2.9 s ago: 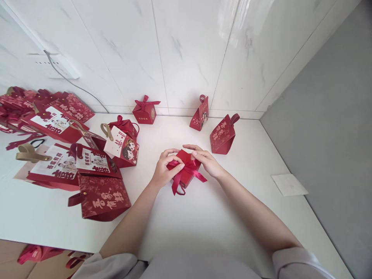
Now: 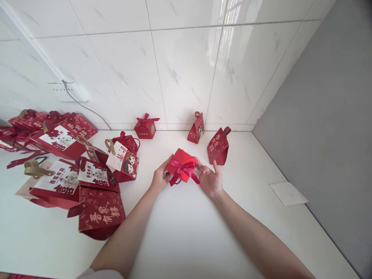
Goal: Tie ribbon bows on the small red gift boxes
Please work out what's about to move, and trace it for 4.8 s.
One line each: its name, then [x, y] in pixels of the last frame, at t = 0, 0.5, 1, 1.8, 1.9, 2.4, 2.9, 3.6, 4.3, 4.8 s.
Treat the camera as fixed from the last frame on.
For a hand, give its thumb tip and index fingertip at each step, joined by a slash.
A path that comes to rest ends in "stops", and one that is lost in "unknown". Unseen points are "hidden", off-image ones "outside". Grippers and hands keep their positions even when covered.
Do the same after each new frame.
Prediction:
small red gift box with ribbon bow and cord handle: [181, 167] [181, 166] [183, 169] [186, 173] [185, 173] [180, 177] [178, 177] [180, 174] [182, 179] [184, 178]
left hand: [174, 172]/[172, 157] [177, 173]/[173, 156] [181, 183]/[174, 165] [174, 175]/[172, 172] [173, 174]/[171, 174] [170, 172]/[168, 177] [167, 170]/[162, 179] [167, 167]/[169, 169] [174, 170]/[178, 168] [174, 171]/[179, 168]
right hand: [214, 161]/[207, 173] [214, 159]/[206, 170] [213, 159]/[199, 161] [208, 165]/[197, 161] [206, 169]/[197, 159] [188, 197]/[191, 161] [176, 197]/[189, 164] [178, 193]/[193, 160] [193, 172]/[194, 182] [195, 169]/[196, 182]

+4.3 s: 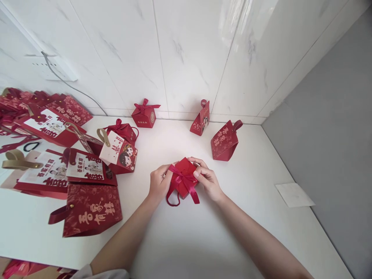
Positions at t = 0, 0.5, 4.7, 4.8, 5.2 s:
small red gift box with ribbon bow and cord handle: [183, 177] [185, 177] [180, 150] stops
left hand: [174, 167]/[179, 164] [174, 168]/[180, 164] [177, 140]/[178, 140] [179, 143]/[180, 142] [177, 147]/[178, 148]

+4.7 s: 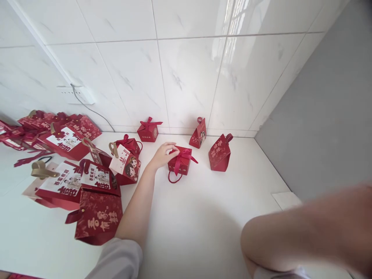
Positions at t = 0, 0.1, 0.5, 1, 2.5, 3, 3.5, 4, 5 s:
small red gift box with ribbon bow and cord handle: [180, 160] [180, 159] [180, 160] [181, 162] [182, 167] [183, 167] [183, 167] [184, 168] [177, 144]
left hand: [178, 151]/[178, 151] [179, 154]/[180, 153] [178, 158]/[179, 158] [178, 159]/[180, 159] [186, 167]/[172, 167] [186, 163]/[174, 168] [185, 165]/[172, 166] [182, 154]/[184, 157] [177, 156]/[168, 130]

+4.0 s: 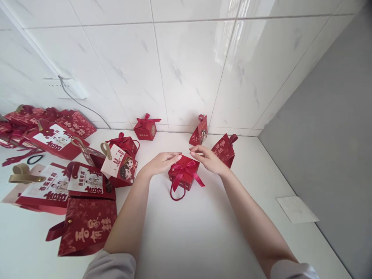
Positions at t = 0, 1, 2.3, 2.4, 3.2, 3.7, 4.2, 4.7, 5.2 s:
small red gift box with ribbon bow and cord handle: [184, 172] [176, 146] [173, 142] [173, 142] [178, 151] [184, 154] [179, 155] [172, 157] [172, 166]
left hand: [182, 158]/[184, 159] [176, 159]/[167, 131] [174, 154]/[164, 123] [175, 155]/[165, 124] [176, 159]/[175, 131] [178, 160]/[185, 136] [177, 166]/[177, 133] [174, 171]/[172, 138] [174, 170]/[172, 142]
right hand: [193, 153]/[191, 155] [197, 147]/[197, 149] [185, 172]/[189, 175] [189, 175]/[189, 175] [195, 152]/[195, 166] [188, 160]/[194, 167] [194, 161]/[198, 172] [214, 155]/[212, 156] [220, 185]/[228, 181]

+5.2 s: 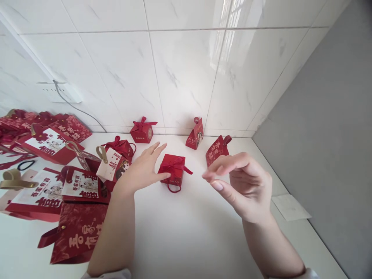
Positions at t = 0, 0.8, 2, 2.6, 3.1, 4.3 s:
left hand: [171, 172]/[168, 144] [193, 205]/[203, 189] [186, 201]/[188, 194] [191, 209]/[194, 202] [191, 161]/[191, 140] [208, 260]/[225, 229]
right hand: [213, 183]/[220, 179] [201, 194]/[188, 194] [192, 216]/[175, 192] [207, 254]/[182, 207] [183, 117]/[183, 115] [190, 126]/[190, 125]

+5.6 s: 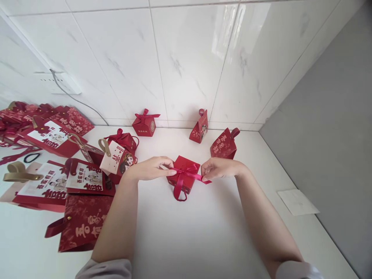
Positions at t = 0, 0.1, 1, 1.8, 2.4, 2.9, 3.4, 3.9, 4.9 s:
small red gift box with ribbon bow and cord handle: [184, 174] [184, 174] [182, 174] [181, 175] [180, 174] [180, 175] [183, 177] [183, 181] [181, 180]
left hand: [176, 171]/[171, 174] [178, 170]/[170, 176] [176, 167]/[164, 171] [177, 172]/[167, 178] [176, 169]/[165, 174] [176, 171]/[164, 175] [177, 170]/[174, 171] [182, 165]/[181, 160] [176, 170]/[168, 176]
right hand: [205, 181]/[206, 180] [202, 170]/[201, 170] [185, 173]/[184, 172] [189, 167]/[192, 170] [192, 168]/[195, 173] [192, 169]/[193, 174] [200, 158]/[204, 168] [211, 204]/[203, 200] [190, 167]/[197, 172]

